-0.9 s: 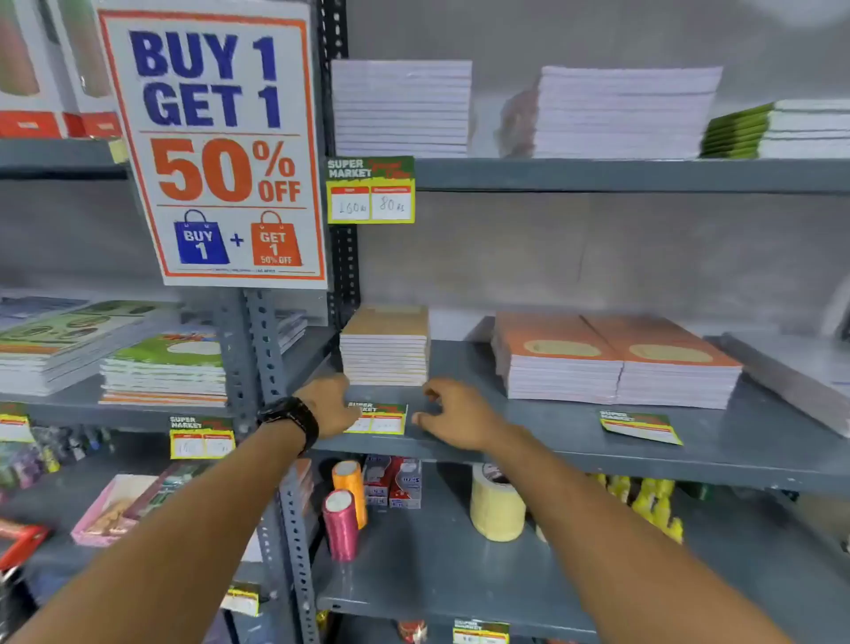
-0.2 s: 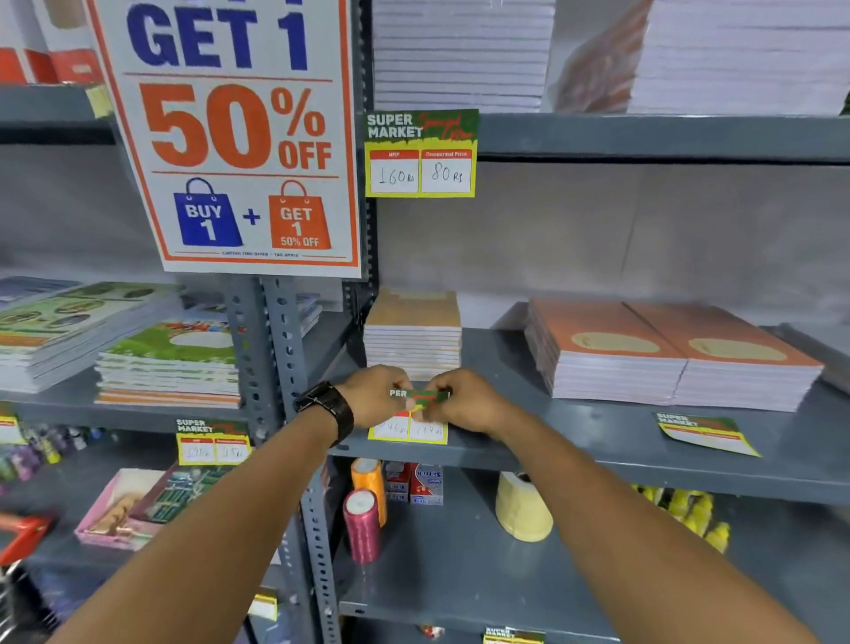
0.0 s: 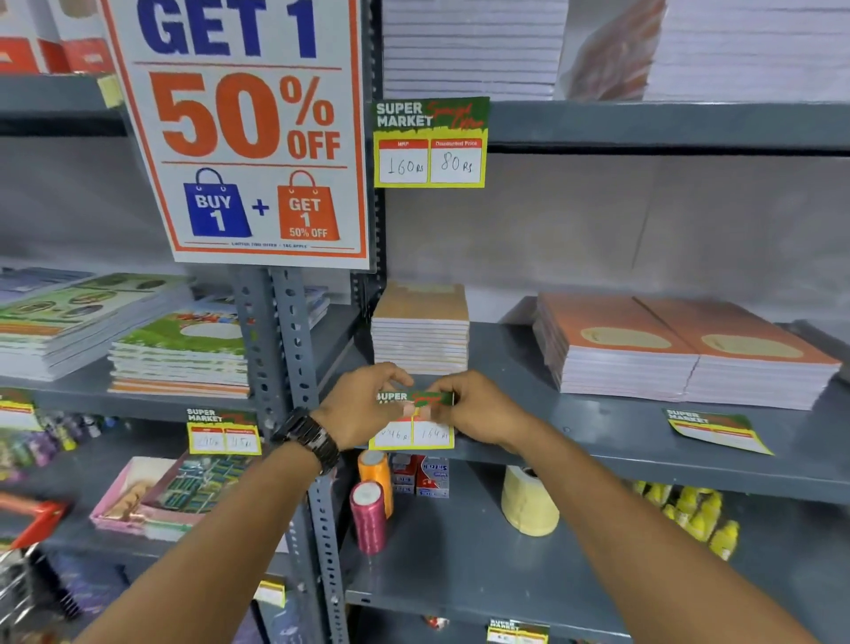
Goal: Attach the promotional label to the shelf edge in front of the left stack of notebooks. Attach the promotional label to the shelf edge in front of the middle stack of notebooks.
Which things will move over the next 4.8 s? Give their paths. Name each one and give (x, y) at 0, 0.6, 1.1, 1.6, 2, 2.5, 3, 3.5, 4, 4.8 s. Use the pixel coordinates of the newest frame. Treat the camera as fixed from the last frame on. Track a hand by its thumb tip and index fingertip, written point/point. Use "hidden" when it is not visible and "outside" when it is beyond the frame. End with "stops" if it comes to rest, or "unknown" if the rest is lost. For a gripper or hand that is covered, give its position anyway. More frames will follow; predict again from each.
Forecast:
green and yellow price label: (413, 420) (400, 466) (402, 461) stops
green and yellow price label: (719, 430) (719, 430) (719, 430) (719, 430) (719, 430) (719, 430) (695, 426) (711, 421) (741, 468) (735, 494)
left hand: (411, 406)/(412, 390) (387, 456)/(388, 444) (389, 450)/(386, 444) (387, 444)/(379, 433) (378, 447)/(373, 441) (378, 444)/(383, 417) (611, 434)/(606, 417) (716, 419)/(685, 394) (742, 460)/(738, 457) (730, 486)/(715, 464)
right hand: (424, 413)/(424, 414) (415, 461)/(417, 454) (420, 457)/(428, 450) (420, 446)/(435, 438) (401, 436)/(429, 426) (430, 431)/(451, 432) (703, 423)/(709, 409) (726, 430)/(723, 411) (770, 466)/(767, 459) (771, 496)/(771, 491)

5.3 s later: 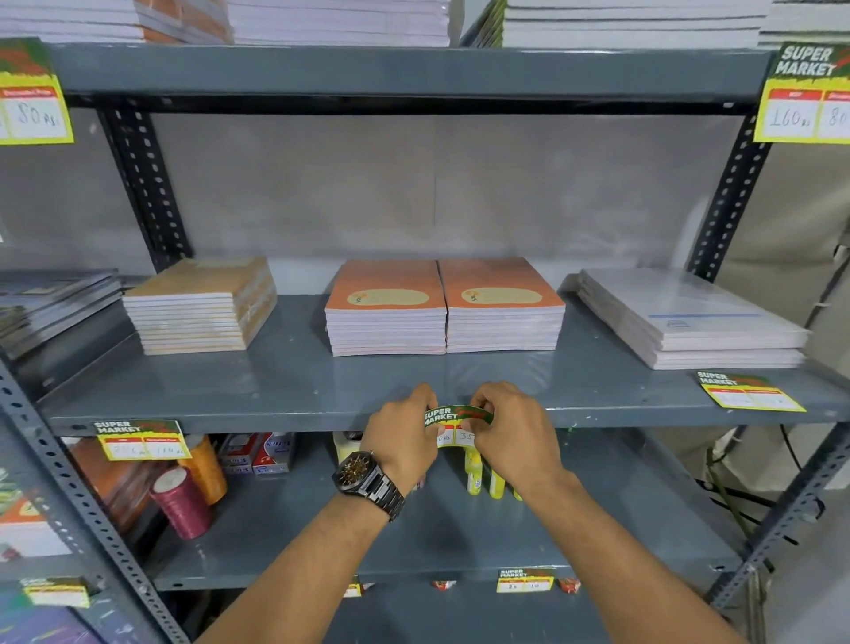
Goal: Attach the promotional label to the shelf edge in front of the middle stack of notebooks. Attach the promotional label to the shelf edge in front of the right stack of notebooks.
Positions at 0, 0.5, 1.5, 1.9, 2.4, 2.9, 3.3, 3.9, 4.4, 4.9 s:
green and yellow price label: (749, 392) (749, 392) (712, 391) (727, 391) (720, 390) (741, 427) (741, 432) (741, 430) (737, 430) (732, 428)
left hand: (440, 421)/(432, 406) (437, 417)/(425, 403) (637, 398)/(622, 382) (741, 384)/(719, 371) (727, 376)/(716, 371) (751, 404)/(742, 402) (755, 416)/(740, 419) (757, 413)/(735, 416) (759, 411)/(729, 395) (706, 407)/(698, 404)
right hand: (472, 426)/(475, 416) (456, 425)/(475, 411) (719, 374)/(722, 363) (758, 397)/(756, 375) (749, 388)/(743, 374) (782, 417)/(775, 402) (778, 422)/(783, 418) (777, 416)/(782, 414) (780, 413)/(778, 400) (783, 423)/(773, 409)

